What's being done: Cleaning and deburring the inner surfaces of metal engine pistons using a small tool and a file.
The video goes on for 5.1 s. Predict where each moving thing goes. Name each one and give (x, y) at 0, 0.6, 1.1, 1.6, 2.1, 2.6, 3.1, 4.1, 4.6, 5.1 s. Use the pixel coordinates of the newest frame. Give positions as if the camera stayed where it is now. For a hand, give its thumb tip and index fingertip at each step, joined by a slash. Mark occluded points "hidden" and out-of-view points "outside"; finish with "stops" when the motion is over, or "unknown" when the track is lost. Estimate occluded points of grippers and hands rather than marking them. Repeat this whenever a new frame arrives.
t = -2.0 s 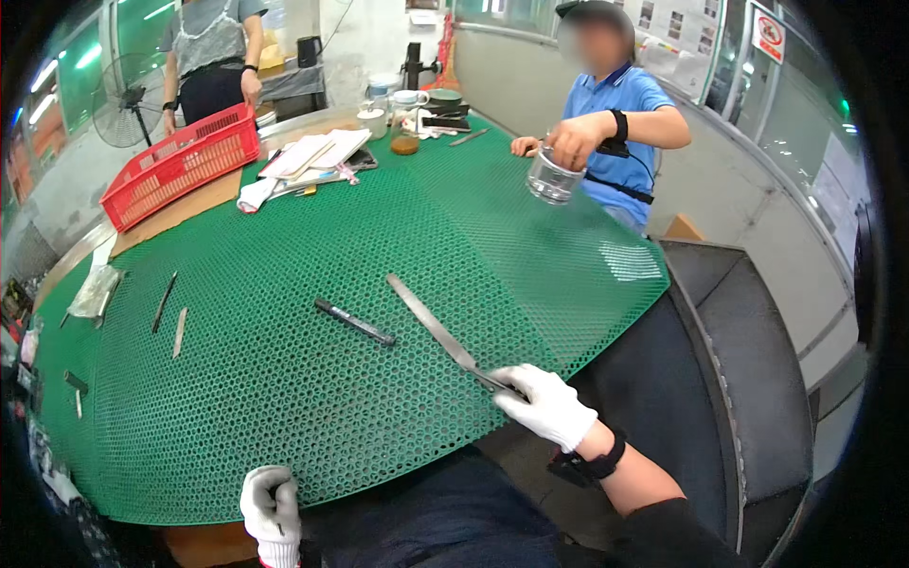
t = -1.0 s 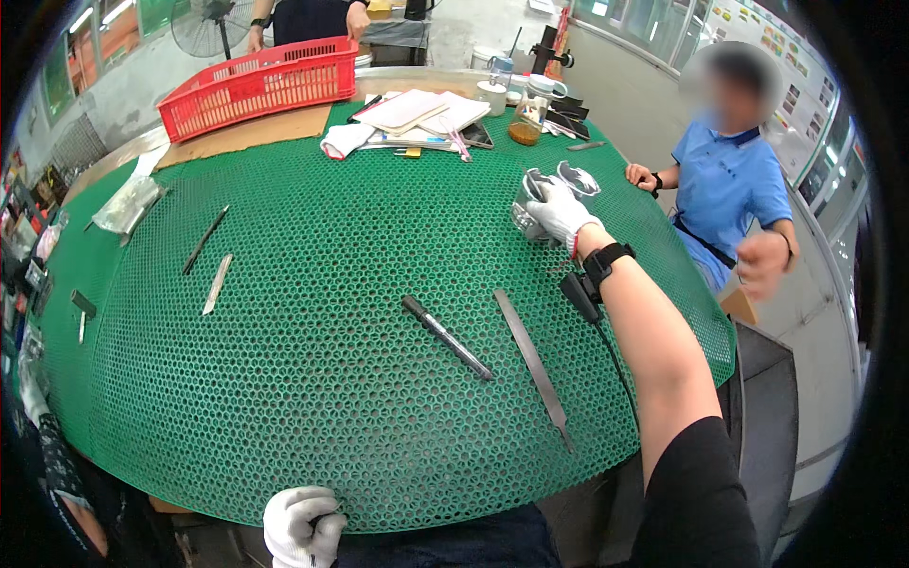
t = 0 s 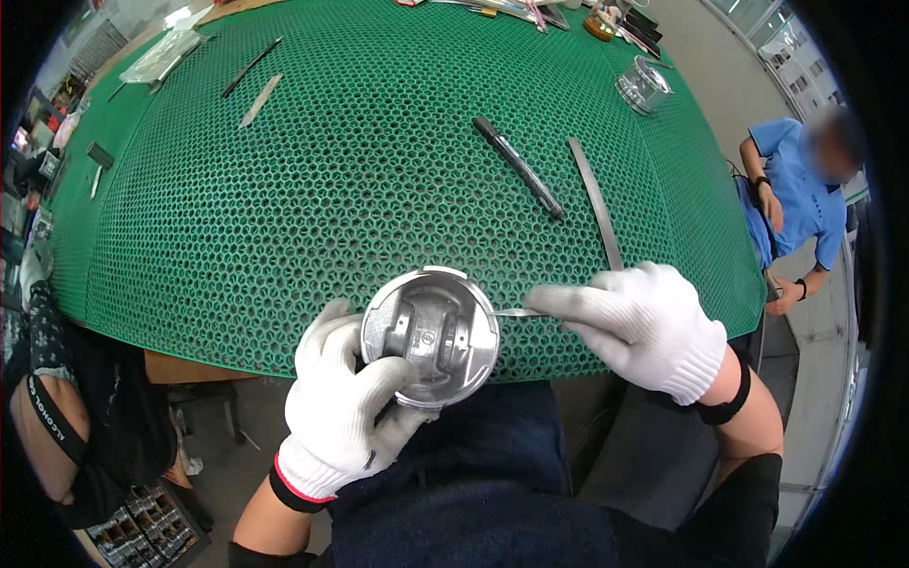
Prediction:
small metal deburring tool: (520, 312) (479, 398) (596, 356) (513, 369) (552, 334) (582, 304) (590, 296) (573, 297) (564, 298) (678, 194)
silver metal piston: (430, 338) (431, 336) (461, 301) (451, 323) (451, 326) (388, 271) (355, 349) (135, 230) stops
left hand: (429, 411)/(416, 373) (438, 409)/(414, 379) (463, 424)/(424, 334) (442, 399)/(428, 361) (442, 399)/(437, 344) (391, 344)/(357, 276) (391, 413)/(350, 356) (213, 257)/(185, 215) outside (253, 333)/(250, 327)
right hand: (577, 323)/(534, 298) (525, 425)/(480, 387) (624, 369)/(584, 339) (561, 390)/(531, 358) (513, 442)/(456, 420) (585, 325)/(551, 305) (595, 312)/(560, 299) (593, 312)/(573, 295) (571, 323)/(547, 306) (666, 209)/(664, 177)

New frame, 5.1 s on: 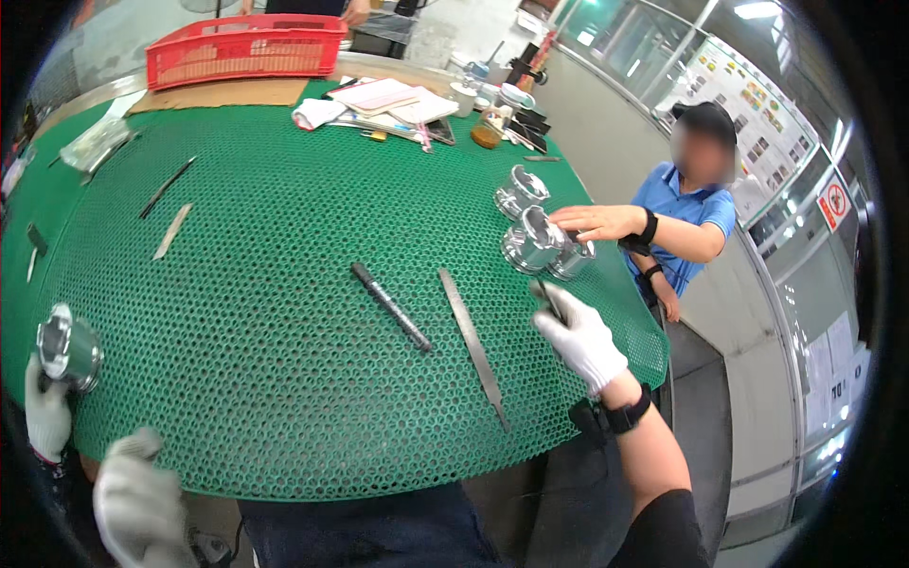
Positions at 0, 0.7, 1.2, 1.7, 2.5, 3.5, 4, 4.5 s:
small metal deburring tool: (550, 301) (416, 428) (411, 459) (396, 472) (447, 466) (355, 534) (576, 251) hidden
silver metal piston: (531, 241) (366, 405) (325, 470) (324, 468) (330, 448) (285, 438) (138, 378) (138, 378)
silver metal piston: (571, 253) (571, 253) (571, 253) (571, 253) (571, 253) (571, 253) (567, 249) (398, 378)
left hand: (184, 467)/(181, 461) (313, 522)/(244, 450) (340, 524)/(326, 494) (343, 519)/(323, 495) (340, 508)/(307, 447) (299, 501)/(282, 471) (169, 481)/(127, 448) (315, 511)/(261, 455)
right hand: (537, 319)/(536, 287) (430, 419)/(407, 409) (456, 464)/(418, 449) (437, 488)/(403, 465) (476, 478)/(437, 457) (403, 532)/(363, 524) (564, 258)/(582, 235) (444, 411)/(431, 390)

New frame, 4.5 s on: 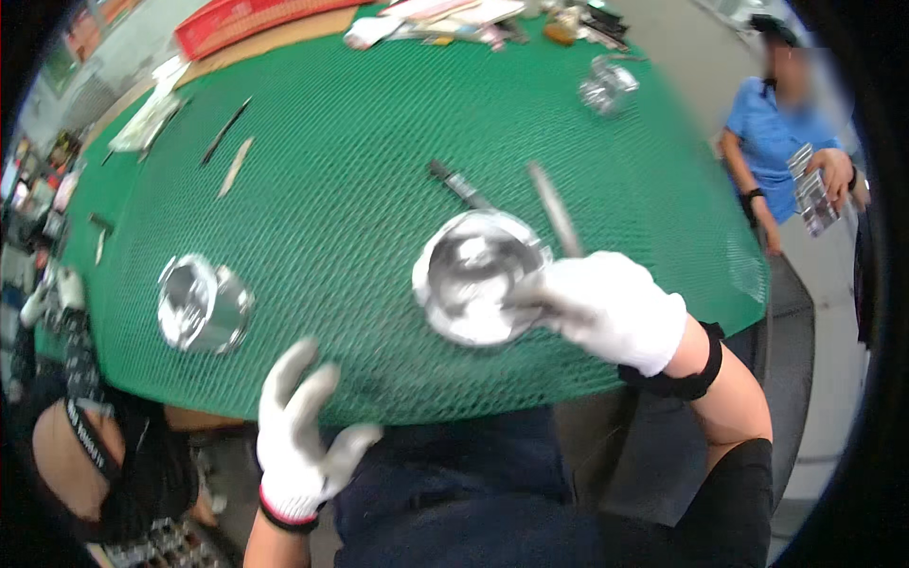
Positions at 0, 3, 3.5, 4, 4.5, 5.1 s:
small metal deburring tool: hidden (530, 341) (542, 328) (612, 223) (651, 148) (690, 259)
silver metal piston: (481, 277) (418, 381) (338, 367) (341, 360) (186, 299) (186, 299)
silver metal piston: hidden (618, 132) (618, 132) (618, 132) (618, 132) (421, 310)
left hand: (382, 433)/(326, 369) (422, 444)/(403, 379) (371, 415)/(341, 372) (342, 412)/(316, 368) (249, 373)/(223, 332) (360, 416)/(326, 360)
right hand: (535, 320)/(521, 295) (536, 383)/(498, 370) (547, 351)/(521, 339) (548, 356)/(524, 341) (636, 157)/(641, 133) (500, 332)/(460, 298)

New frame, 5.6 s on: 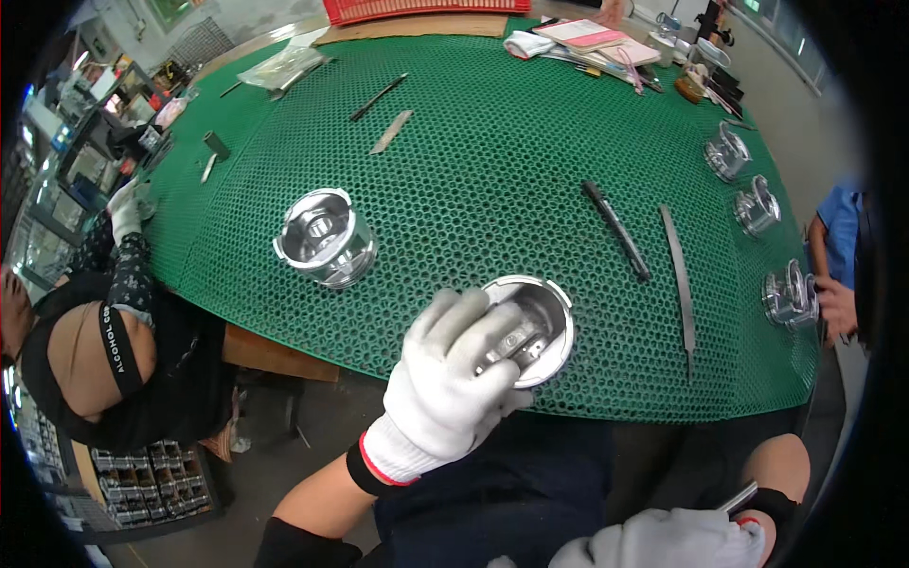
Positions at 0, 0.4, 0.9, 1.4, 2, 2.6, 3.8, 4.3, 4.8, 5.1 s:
small metal deburring tool: (739, 498) (496, 445) (559, 373) (584, 370) (614, 367) (556, 401) hidden (581, 349) (767, 286) (729, 279)
silver metal piston: (520, 331) (492, 340) (500, 347) (506, 345) (515, 335) (509, 353) (483, 330) (295, 244) stops
left hand: (518, 397)/(510, 359) (481, 406)/(476, 366) (488, 413)/(482, 379) (496, 413)/(496, 373) (499, 411)/(494, 340) (506, 427)/(493, 388) (421, 389)/(420, 364) (346, 326)/(333, 288) (427, 368)/(425, 340) (425, 374)/(430, 349)
right hand: outside/(523, 553) (584, 438)/(548, 427) (599, 374)/(574, 352) (557, 445)/(515, 431) (643, 383)/(621, 358) (595, 413)/(572, 386) (605, 365)/(575, 343) (596, 375)/(569, 347) (744, 301)/(754, 273) (709, 299)/(716, 277)

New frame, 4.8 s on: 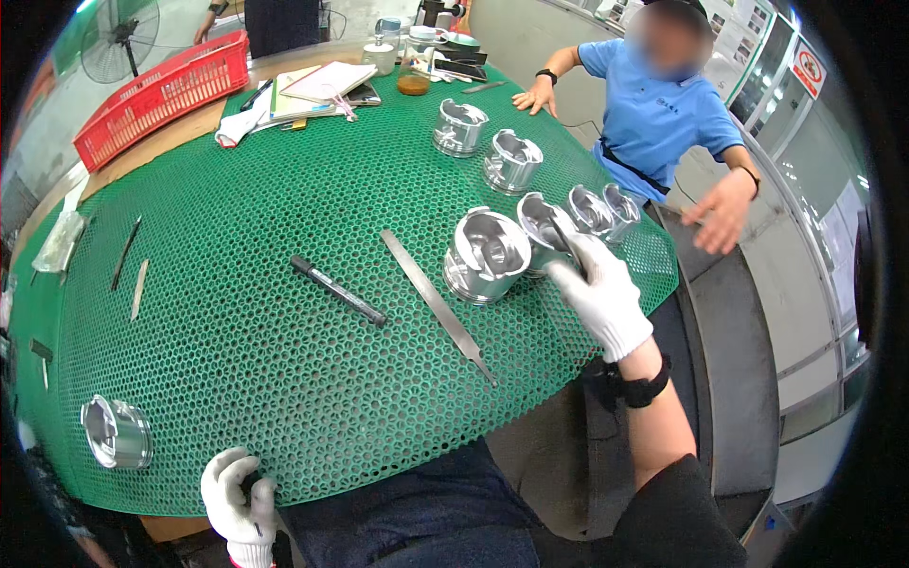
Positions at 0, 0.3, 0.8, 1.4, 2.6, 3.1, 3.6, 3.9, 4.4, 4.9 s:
small metal deburring tool: (567, 246) (519, 260) (349, 376) (351, 433) (406, 438) (362, 439) (436, 368) (475, 326) (527, 268) (372, 394)
silver metal piston: (486, 256) (482, 264) (278, 477) (281, 464) (273, 446) (275, 455) (284, 454) (172, 434) (125, 447) (125, 447)
silver metal piston: (544, 231) (544, 231) (544, 231) (544, 231) (544, 231) (544, 231) (544, 231) (544, 231) (503, 255) (285, 447)
left hand: (268, 485)/(249, 465) (270, 491)/(255, 472) (292, 509)/(263, 466) (327, 507)/(294, 478) (316, 492)/(268, 447) (334, 500)/(303, 479) (339, 495)/(311, 476) (196, 479)/(166, 460) (175, 524)/(132, 502) (301, 500)/(246, 438)
right hand: (542, 278)/(546, 240) (502, 294)/(505, 264) (363, 403)/(313, 366) (396, 435)/(358, 425) (441, 441)/(401, 422) (416, 451)/(373, 433) (383, 541)/(339, 528) (444, 374)/(418, 338) (517, 294)/(523, 270) (406, 411)/(364, 379)

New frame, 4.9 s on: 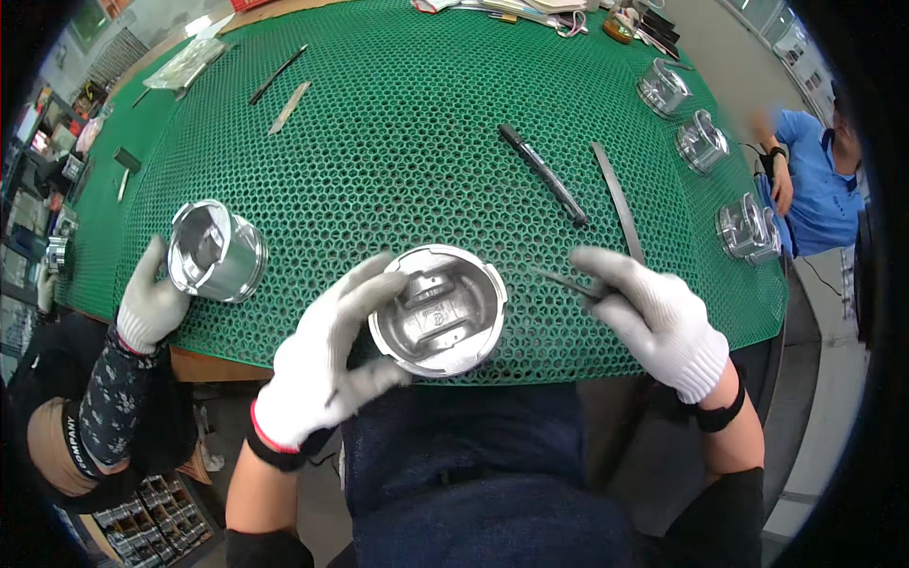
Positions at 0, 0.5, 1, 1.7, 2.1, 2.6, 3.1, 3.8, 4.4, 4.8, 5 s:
small metal deburring tool: (571, 284) (531, 341) (501, 402) (531, 352) (547, 323) (535, 362) (517, 394) (595, 298) (595, 306) (762, 220) (758, 219)
silver metal piston: (438, 311) (454, 338) (454, 339) (472, 305) (455, 326) (454, 326) (458, 326) (458, 327) (392, 299) (211, 240) (211, 240)
left hand: (412, 381)/(392, 286) (444, 406)/(431, 373) (448, 413)/(438, 381) (465, 398)/(418, 291) (450, 399)/(440, 350) (459, 405)/(437, 366) (459, 404)/(448, 368) (432, 409)/(398, 303) (344, 353)/(332, 325) (260, 321)/(240, 280) (338, 344)/(326, 313)
right hand: (594, 316)/(573, 264) (585, 362)/(554, 329) (562, 414)/(528, 385) (700, 336)/(655, 304) (602, 345)/(572, 313) (585, 392)/(563, 353) (580, 412)/(542, 383) (598, 331)/(575, 304) (613, 328)/(595, 293) (753, 228)/(756, 220) (740, 228)/(747, 223)

